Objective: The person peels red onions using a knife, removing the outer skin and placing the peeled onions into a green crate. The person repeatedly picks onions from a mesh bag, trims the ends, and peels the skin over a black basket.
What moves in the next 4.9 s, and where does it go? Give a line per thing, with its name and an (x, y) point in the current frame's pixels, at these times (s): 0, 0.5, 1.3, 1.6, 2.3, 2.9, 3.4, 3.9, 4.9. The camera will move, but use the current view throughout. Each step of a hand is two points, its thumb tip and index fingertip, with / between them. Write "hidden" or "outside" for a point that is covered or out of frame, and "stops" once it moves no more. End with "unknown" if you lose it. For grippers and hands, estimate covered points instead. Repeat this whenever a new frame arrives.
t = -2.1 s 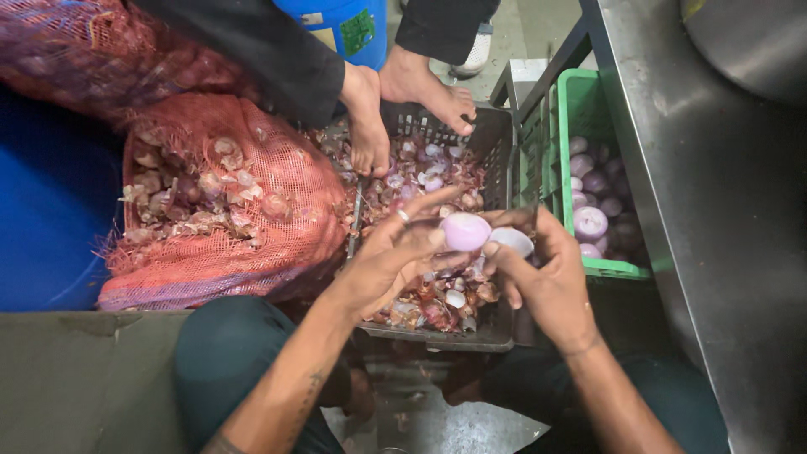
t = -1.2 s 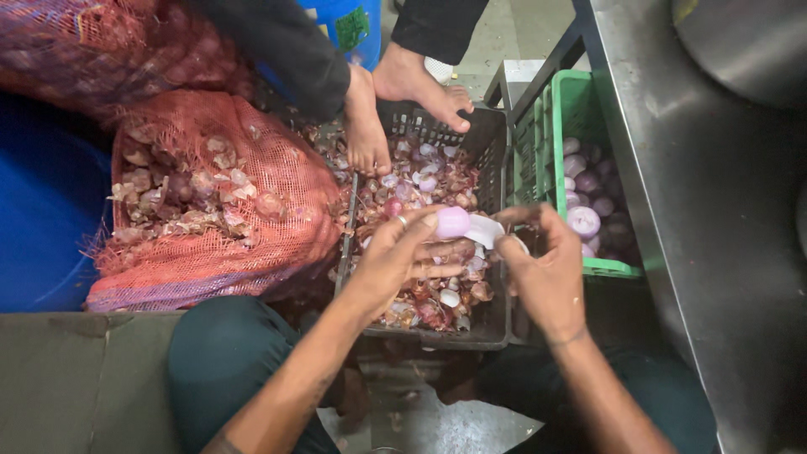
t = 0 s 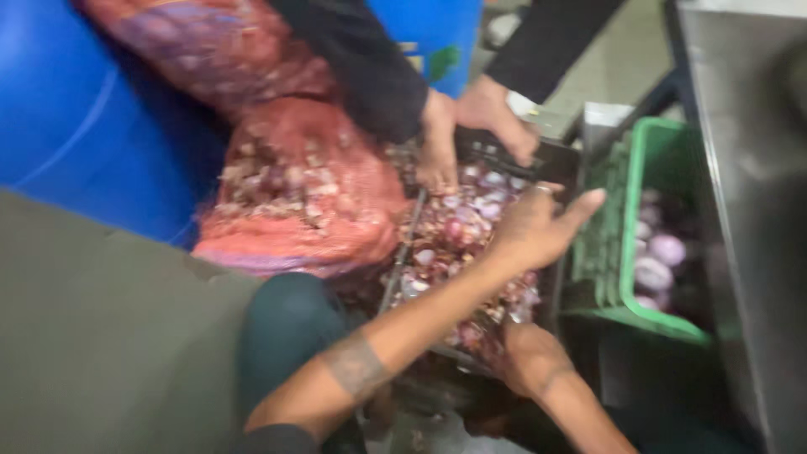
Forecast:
long steel knife: (492, 296) (461, 327) (481, 295) (540, 206) (606, 217) (526, 212) (527, 202) (529, 191) (553, 198)
small red onion: hidden hidden (362, 180) (502, 247) (507, 259) (527, 266) (527, 265) (527, 253) (524, 266)
left hand: (589, 200)/(554, 199) (307, 157)/(286, 151) (360, 156)/(373, 172) (496, 230)/(515, 233) (520, 285)/(525, 248) (515, 279)/(539, 242) (519, 284)/(539, 247) (526, 280)/(527, 233) (515, 267)/(529, 247)
right hand: (482, 351)/(502, 334) (479, 372)/(496, 346) (509, 315)/(529, 338) (560, 267)/(551, 282) (563, 269)/(563, 268) (534, 295)/(560, 291) (536, 280)/(534, 279) (545, 264)/(535, 301) (527, 286)/(537, 260)

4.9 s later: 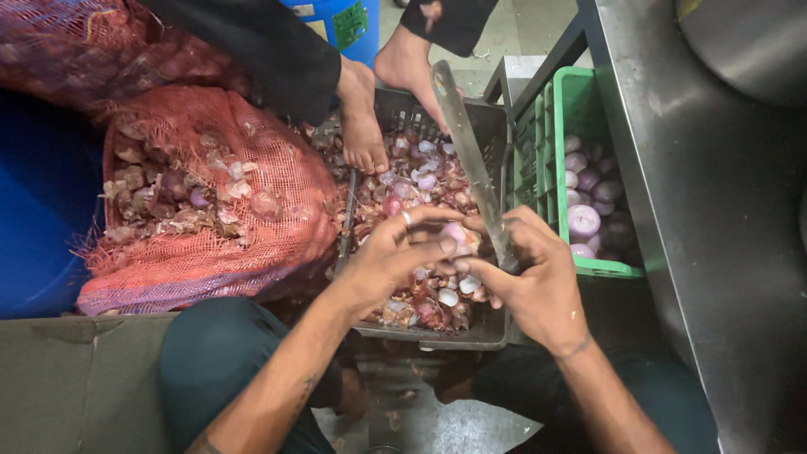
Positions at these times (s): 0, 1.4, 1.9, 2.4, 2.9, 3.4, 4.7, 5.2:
long steel knife: (474, 164) (492, 149) (445, 179) (442, 182) (474, 161) (456, 174) (502, 157) (487, 165)
small red onion: (456, 240) (429, 212) (451, 235) (457, 235) (466, 224) (442, 217) (467, 233) (463, 249)
left hand: (447, 244)/(460, 218) (449, 231)/(427, 195) (459, 262)/(459, 212) (447, 254)/(458, 213) (457, 243)/(470, 204) (454, 238)/(435, 205) (445, 234)/(466, 213) (471, 271)/(469, 221)
right hand: (462, 262)/(468, 232) (502, 229)/(490, 259) (471, 251)/(486, 254) (467, 259)/(507, 257) (484, 238)/(490, 254) (487, 242)/(493, 285) (486, 249)/(491, 227) (493, 260)/(481, 237)

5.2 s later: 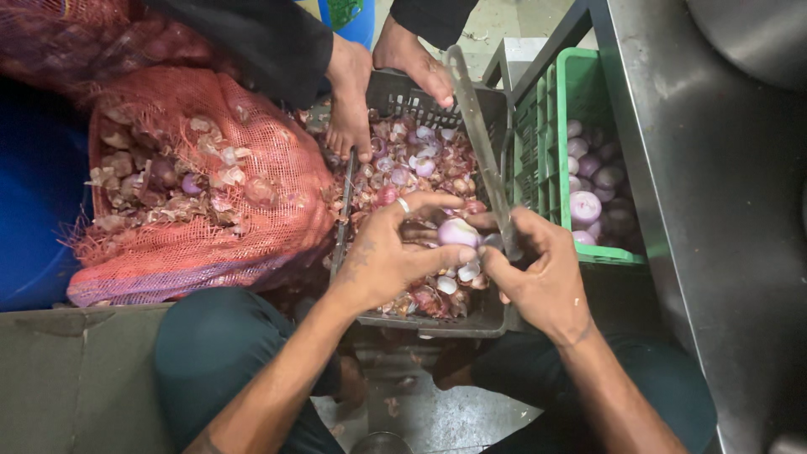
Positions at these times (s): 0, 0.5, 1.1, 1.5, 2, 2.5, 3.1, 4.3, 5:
long steel knife: (482, 149) (494, 151) (471, 163) (532, 130) (571, 121) (552, 126) (529, 135) (465, 157) (498, 132)
round purple onion: hidden hidden hidden hidden hidden hidden hidden (453, 222) (447, 197)
left hand: (466, 258)/(463, 207) (460, 248)/(442, 196) (455, 245)/(429, 191) (440, 227)/(437, 184) (446, 209)/(424, 183) (165, 102)/(142, 102) (207, 165)/(195, 173) (444, 213)/(466, 223) (439, 223)/(450, 166)
right hand: (488, 247)/(476, 223) (490, 234)/(496, 232) (478, 233)/(489, 229) (516, 207)/(530, 207) (557, 200)/(588, 204) (545, 191)/(571, 199) (526, 200)/(545, 193) (464, 248)/(468, 217) (521, 216)/(502, 223)

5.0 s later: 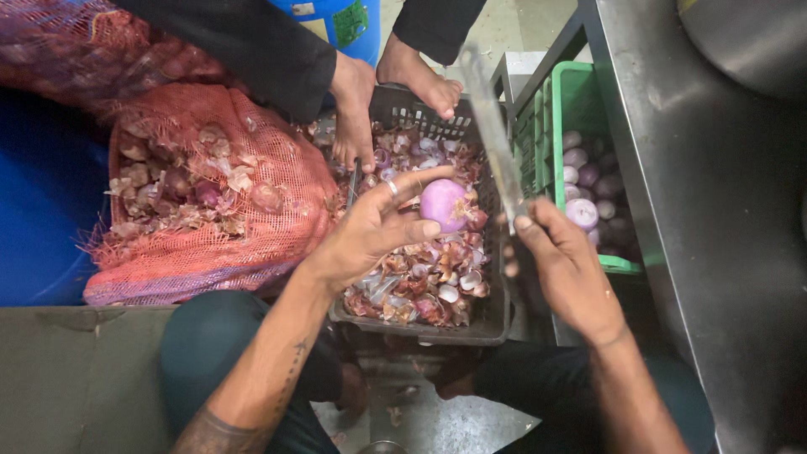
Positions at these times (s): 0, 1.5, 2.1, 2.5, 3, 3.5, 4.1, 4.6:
long steel knife: (494, 141) (444, 161) (477, 139) (496, 140) (472, 150) (470, 151) (477, 189) (428, 258)
round purple onion: (445, 204) (462, 222) (434, 201) (431, 193) (470, 228) (470, 227) (408, 154) hidden
left hand: (436, 229)/(449, 175) (451, 242)/(465, 195) (455, 227)/(424, 179) (419, 197)/(429, 164) (452, 249)/(478, 199) (465, 251)/(479, 197) (424, 177)/(397, 136) (423, 193)/(422, 191)
right hand: (518, 222)/(500, 230) (461, 251)/(474, 245) (496, 216)/(491, 239) (484, 220)/(533, 232) (478, 245)/(481, 229) (487, 233)/(484, 267) (468, 247)/(507, 234) (442, 301)/(470, 281)

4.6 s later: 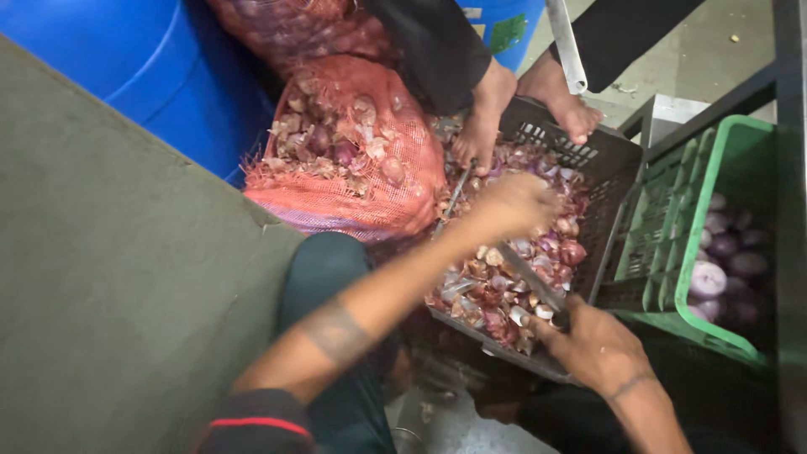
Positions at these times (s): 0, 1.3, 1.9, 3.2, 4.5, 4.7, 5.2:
long steel knife: (532, 280) (530, 274) (574, 199) (589, 193) (582, 175) (582, 181) (632, 171)
pink-skinned red onion: hidden hidden (541, 265) (577, 257) (583, 247) (580, 252) (533, 229)
left hand: (548, 216)/(545, 214) (348, 106)/(319, 111) (554, 224)/(559, 265) (574, 272)/(594, 233) (579, 265)/(595, 224) (578, 269)/(589, 228) (545, 223)/(547, 221)
right hand: (537, 325)/(568, 317) (534, 325)/(563, 322) (558, 285)/(569, 265) (559, 289)/(612, 289) (594, 269)/(575, 272) (597, 263)/(580, 297) (630, 255)/(616, 291)

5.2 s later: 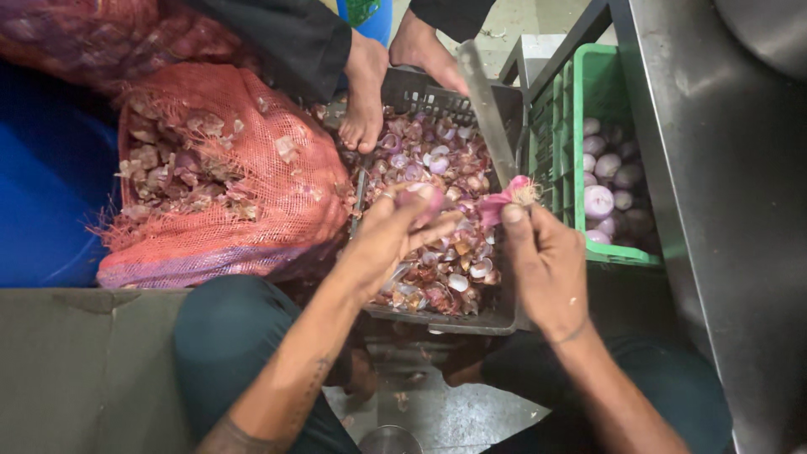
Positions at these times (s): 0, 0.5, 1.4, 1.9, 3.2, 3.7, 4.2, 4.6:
long steel knife: (488, 120) (460, 152) (476, 140) (555, 122) (466, 157) (459, 162) (448, 148) (474, 131)
pink-skinned red onion: (420, 203) (448, 203) (470, 219) (427, 200) (469, 224) stops
left hand: (427, 194)/(433, 190) (431, 199)/(455, 193) (470, 242)/(474, 189) (440, 210)/(445, 178) (462, 256)/(482, 192) (464, 255)/(480, 191) (472, 251)/(480, 188) (448, 209)/(456, 195)
right hand: (508, 206)/(508, 242) (447, 252)/(480, 208) (474, 249)/(477, 213) (507, 216)/(515, 212) (466, 262)/(494, 237) (466, 257)/(480, 235) (485, 234)/(470, 230) (502, 214)/(495, 228)

